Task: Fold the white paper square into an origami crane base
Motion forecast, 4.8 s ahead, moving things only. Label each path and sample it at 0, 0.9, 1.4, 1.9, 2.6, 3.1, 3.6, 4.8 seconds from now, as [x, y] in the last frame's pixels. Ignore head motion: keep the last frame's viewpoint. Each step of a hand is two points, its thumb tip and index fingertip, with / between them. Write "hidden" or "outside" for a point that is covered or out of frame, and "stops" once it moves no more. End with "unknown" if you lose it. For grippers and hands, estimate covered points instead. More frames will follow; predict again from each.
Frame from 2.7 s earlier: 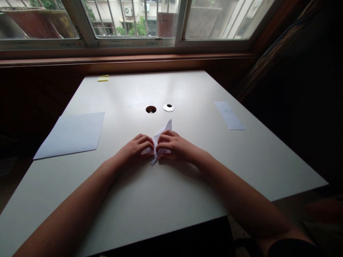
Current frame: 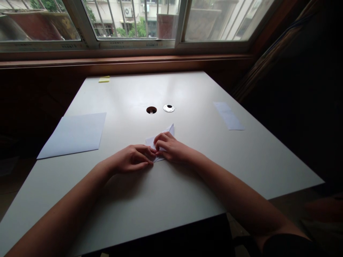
folded white origami paper: [159, 146] [161, 158] [164, 153] [162, 154] [156, 161] stops
left hand: [148, 165]/[155, 165] [149, 174]/[162, 169] [150, 173]/[162, 170] [149, 165]/[157, 161] [149, 150]/[149, 150] [150, 152]/[148, 155] stops
right hand: [157, 154]/[157, 152] [161, 155]/[156, 147] [166, 133]/[167, 125] [168, 131]/[169, 127] [163, 137]/[165, 131] [165, 135]/[168, 128] [168, 130]/[171, 125] [166, 133]/[164, 134]

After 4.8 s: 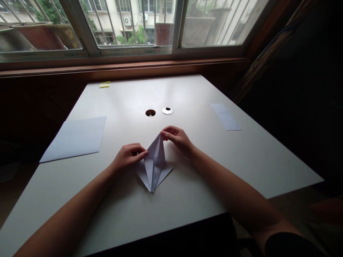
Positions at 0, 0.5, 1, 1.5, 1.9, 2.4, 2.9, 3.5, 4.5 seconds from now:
folded white origami paper: [154, 163] [154, 163] [153, 159] [152, 157] [152, 158] [152, 153] [150, 147] stops
left hand: [148, 153]/[146, 156] [148, 153]/[147, 155] [144, 146]/[146, 145] [146, 151]/[145, 147] [146, 151]/[145, 148] [144, 151]/[144, 138] [141, 147]/[141, 136] stops
right hand: [162, 133]/[161, 135] [161, 135]/[161, 135] [165, 131]/[165, 132] [166, 130]/[165, 131] [167, 130]/[167, 133] [170, 125]/[171, 130] [171, 124]/[171, 128] [170, 124]/[170, 128] [173, 123]/[173, 126]

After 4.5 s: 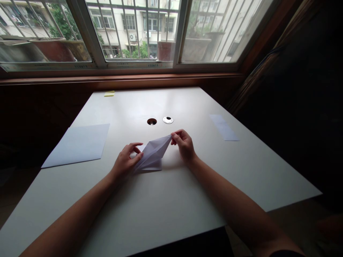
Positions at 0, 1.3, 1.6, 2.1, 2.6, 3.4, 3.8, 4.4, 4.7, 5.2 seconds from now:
left hand: [142, 154]/[142, 145] [141, 159]/[149, 153] [145, 163]/[152, 153] [146, 163]/[152, 158] [143, 159]/[147, 156] [133, 158]/[138, 156] [132, 158]/[139, 153] [139, 166]/[148, 161] [135, 165]/[142, 164] [138, 163]/[144, 159]
right hand: [174, 134]/[174, 137] [174, 135]/[174, 137] [174, 136]/[173, 138] [172, 137]/[171, 134] [154, 158]/[149, 157] [159, 152]/[153, 152] [156, 157]/[152, 156] [158, 151]/[152, 149] [158, 151]/[152, 149] [155, 159]/[152, 152]

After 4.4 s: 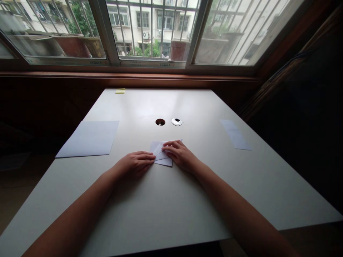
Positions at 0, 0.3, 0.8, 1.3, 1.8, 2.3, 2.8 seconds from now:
left hand: [149, 166]/[158, 163] [145, 166]/[152, 165] [148, 163]/[155, 160] [150, 171]/[158, 168] [152, 176]/[161, 174] [152, 177]/[162, 176] [151, 177]/[163, 176]
right hand: [168, 153]/[162, 151] [167, 154]/[162, 151] [164, 161]/[162, 154] [166, 162]/[163, 157] [165, 167]/[163, 167] stops

